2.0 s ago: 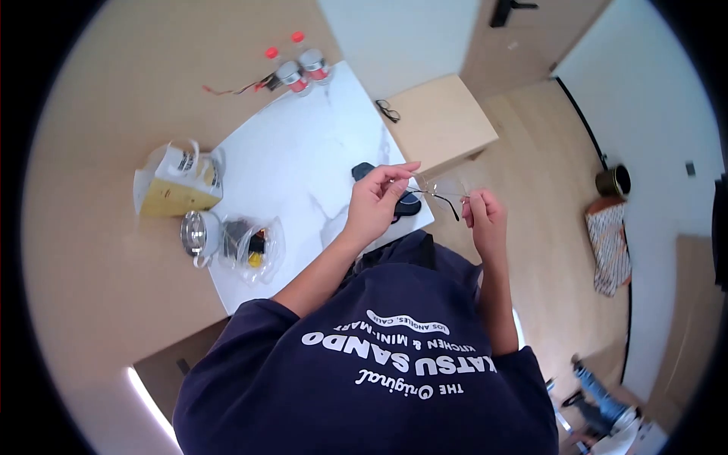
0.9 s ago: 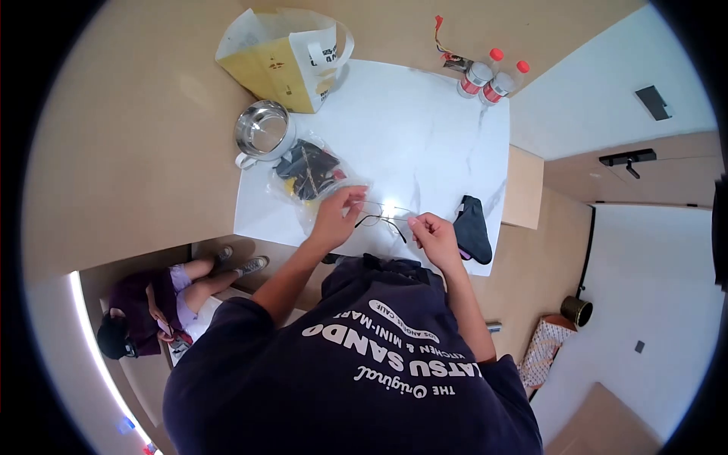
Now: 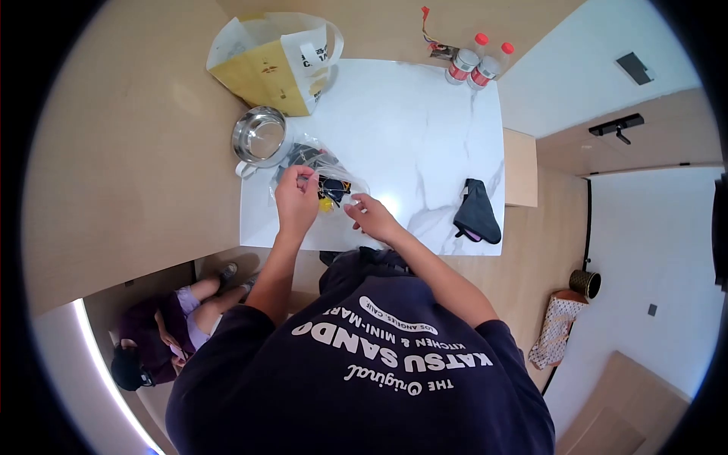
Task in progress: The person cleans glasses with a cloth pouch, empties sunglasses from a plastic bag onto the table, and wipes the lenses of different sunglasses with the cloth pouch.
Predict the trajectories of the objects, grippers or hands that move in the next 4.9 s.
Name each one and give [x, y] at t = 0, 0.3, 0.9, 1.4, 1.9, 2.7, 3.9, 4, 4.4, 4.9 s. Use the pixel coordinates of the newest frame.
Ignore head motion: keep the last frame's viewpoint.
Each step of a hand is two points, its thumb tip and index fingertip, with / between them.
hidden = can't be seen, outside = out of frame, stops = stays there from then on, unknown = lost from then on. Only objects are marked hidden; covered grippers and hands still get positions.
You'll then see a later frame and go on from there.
clear plastic bag: [322, 182] [327, 180] [325, 185] [366, 170] [385, 171] [400, 170] [387, 167] [383, 183] [342, 161] [307, 120]
left hand: [315, 175]/[312, 173] [340, 182]/[336, 175] [291, 179]/[279, 172] [355, 196]/[351, 189] [364, 205]/[355, 192] [377, 158]/[377, 152] [389, 204]/[377, 148] [385, 199]/[379, 156] [329, 143]/[329, 131] [261, 100]/[273, 93]
right hand: [343, 212]/[351, 198] [344, 218]/[343, 206] [398, 217]/[394, 220] [417, 212]/[411, 210] [378, 226]/[377, 236] [410, 218]/[400, 229] [413, 188]/[402, 193] [383, 212]/[375, 212] [410, 228]/[417, 225] [417, 232]/[426, 230]

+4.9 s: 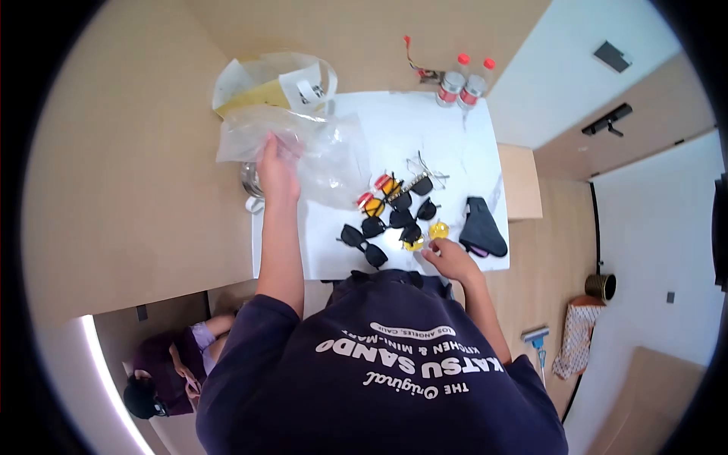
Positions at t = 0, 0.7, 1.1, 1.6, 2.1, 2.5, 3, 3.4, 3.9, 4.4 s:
clear plastic bag: [309, 154] [253, 24] [359, 190] [403, 209] [362, 223] [318, 224] [297, 221] [299, 223] [293, 221] [293, 221]
left hand: [265, 136]/[276, 129] [259, 68]/[268, 62] [345, 194]/[354, 193] [397, 236]/[395, 215] [370, 272]/[377, 241] [317, 250]/[309, 212] [309, 241]/[305, 236] [307, 240]/[300, 208] [303, 223]/[311, 215] [354, 244]/[355, 240]
right hand: [423, 252]/[432, 250] [423, 254]/[431, 251] [438, 240]/[434, 229] [382, 231]/[380, 198] [368, 273]/[370, 240] [341, 248]/[325, 223] [324, 230]/[299, 197] [316, 228]/[303, 208] [394, 244]/[391, 243] [404, 271]/[404, 268]

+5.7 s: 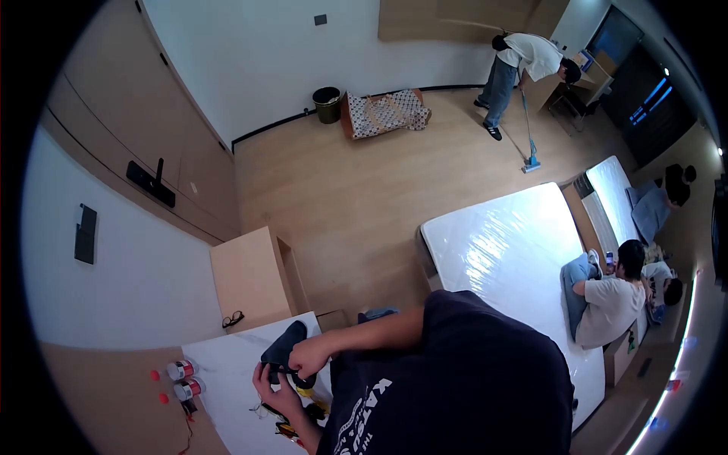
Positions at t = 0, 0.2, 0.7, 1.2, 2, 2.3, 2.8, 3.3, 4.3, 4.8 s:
dark gray cloth pouch: [284, 345] [284, 345] [284, 345] [284, 345] [284, 345] [284, 345] [283, 356] [300, 357] [290, 348] [277, 367]
black thick-frame sunglasses: [288, 375] [299, 371] [314, 367] [290, 375] [287, 387] [280, 399] [259, 398] [265, 401] [255, 400] [269, 382]
left hand: [279, 373]/[264, 367] [291, 373]/[282, 364] [296, 376]/[292, 370] [256, 381]/[256, 380] [275, 410]/[276, 409] [263, 419]/[266, 417] [251, 424]/[254, 420] [258, 427]/[262, 424] [248, 423]/[247, 419] [255, 400]/[252, 395]
right hand: [305, 377]/[308, 370] [314, 370]/[315, 363] [326, 354]/[323, 349] [301, 363]/[296, 359] [266, 363]/[276, 363] [265, 364]/[271, 368] [295, 365]/[273, 352] [286, 352]/[280, 352] [278, 338]/[272, 346] [291, 362]/[274, 362]

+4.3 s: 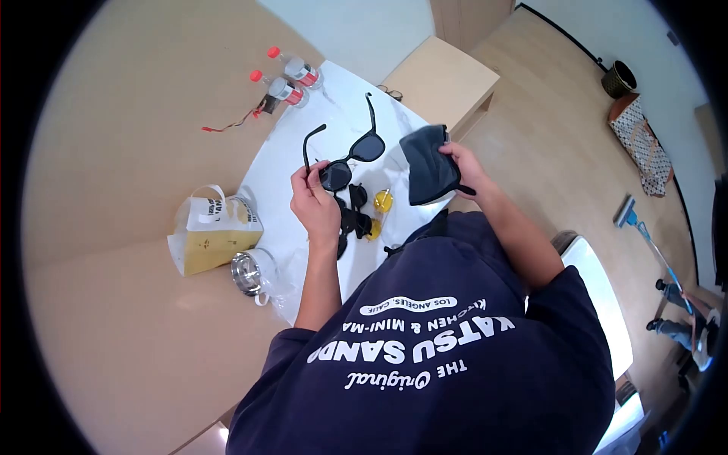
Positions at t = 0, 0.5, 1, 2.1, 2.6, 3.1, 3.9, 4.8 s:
dark gray cloth pouch: [430, 165] [405, 163] [409, 166] [403, 181] [411, 172] [424, 163] [414, 188] [412, 170]
black thick-frame sunglasses: [350, 160] [389, 165] [392, 174] [402, 179] [395, 173] stops
left hand: [312, 170]/[316, 166] [352, 161]/[356, 154] [357, 170]/[364, 163] [372, 170]/[375, 159] [366, 168]/[367, 159] [354, 166]/[356, 164] [364, 168]/[362, 162] [352, 165]/[354, 161]
right hand: [439, 146]/[423, 145] [430, 177]/[418, 157] [428, 176]/[421, 160] [411, 179]/[408, 155] [418, 171]/[416, 164] [433, 164]/[426, 153] [426, 171]/[420, 169] [431, 182]/[420, 160]

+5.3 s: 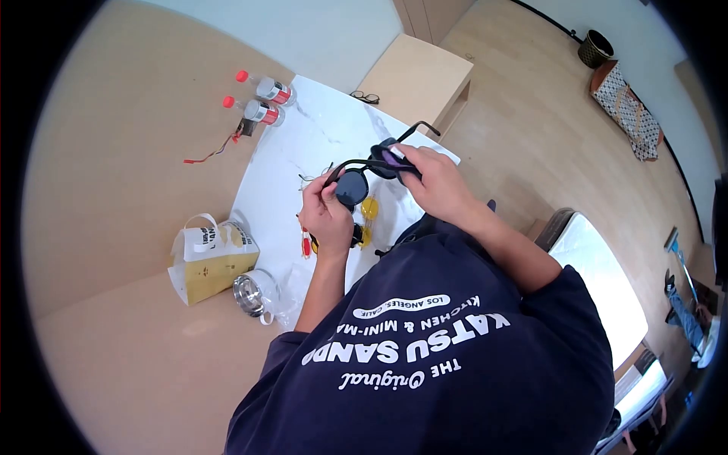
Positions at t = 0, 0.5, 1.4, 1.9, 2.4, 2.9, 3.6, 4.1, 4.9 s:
dark gray cloth pouch: [394, 160] [399, 172] [397, 174] [381, 190] [392, 180] [407, 183] [384, 137] [376, 128] [397, 125]
black thick-frame sunglasses: [366, 175] [353, 176] [363, 180] [398, 173] [379, 171] [356, 160] [388, 152] [376, 145] [388, 153]
left hand: [326, 182]/[327, 177] [312, 184]/[315, 180] [323, 180]/[327, 175] [364, 186]/[364, 181] [348, 185]/[350, 180] [322, 169]/[336, 168] [368, 161]/[385, 157] [354, 169]/[370, 159] [368, 180]/[373, 169]
right hand: [407, 172]/[397, 150] [405, 173]/[395, 151] [409, 179]/[400, 161] [386, 198]/[386, 187] [382, 195]/[378, 180] [403, 171]/[396, 164] [409, 159]/[381, 138] [404, 153]/[374, 129] [422, 152]/[397, 123]

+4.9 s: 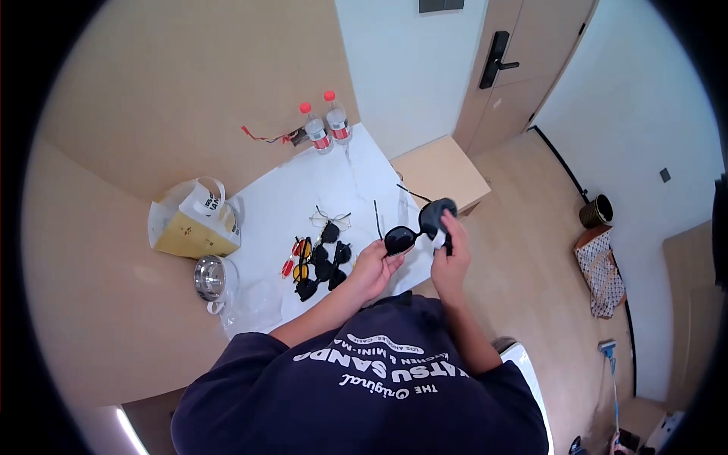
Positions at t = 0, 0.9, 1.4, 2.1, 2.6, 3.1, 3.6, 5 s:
dark gray cloth pouch: [439, 220] [431, 227] [401, 241] [412, 226] [410, 230] [422, 225] [409, 240] [414, 241]
black thick-frame sunglasses: [414, 234] [405, 238] [417, 216] [420, 209] [421, 210] [412, 228] [426, 215] [396, 247]
left hand: [389, 246]/[396, 240] [391, 244]/[401, 240] [382, 240]/[391, 237] [382, 237]/[392, 234] [385, 239]/[396, 236] [390, 244]/[403, 243] [384, 240]/[395, 238] [372, 238]/[378, 231]
right hand: [444, 247]/[442, 219] [431, 254]/[423, 229] [403, 267]/[390, 245] [413, 254]/[406, 231] [416, 253]/[407, 234] [430, 248]/[420, 225] [407, 263]/[393, 247] [420, 253]/[414, 237]

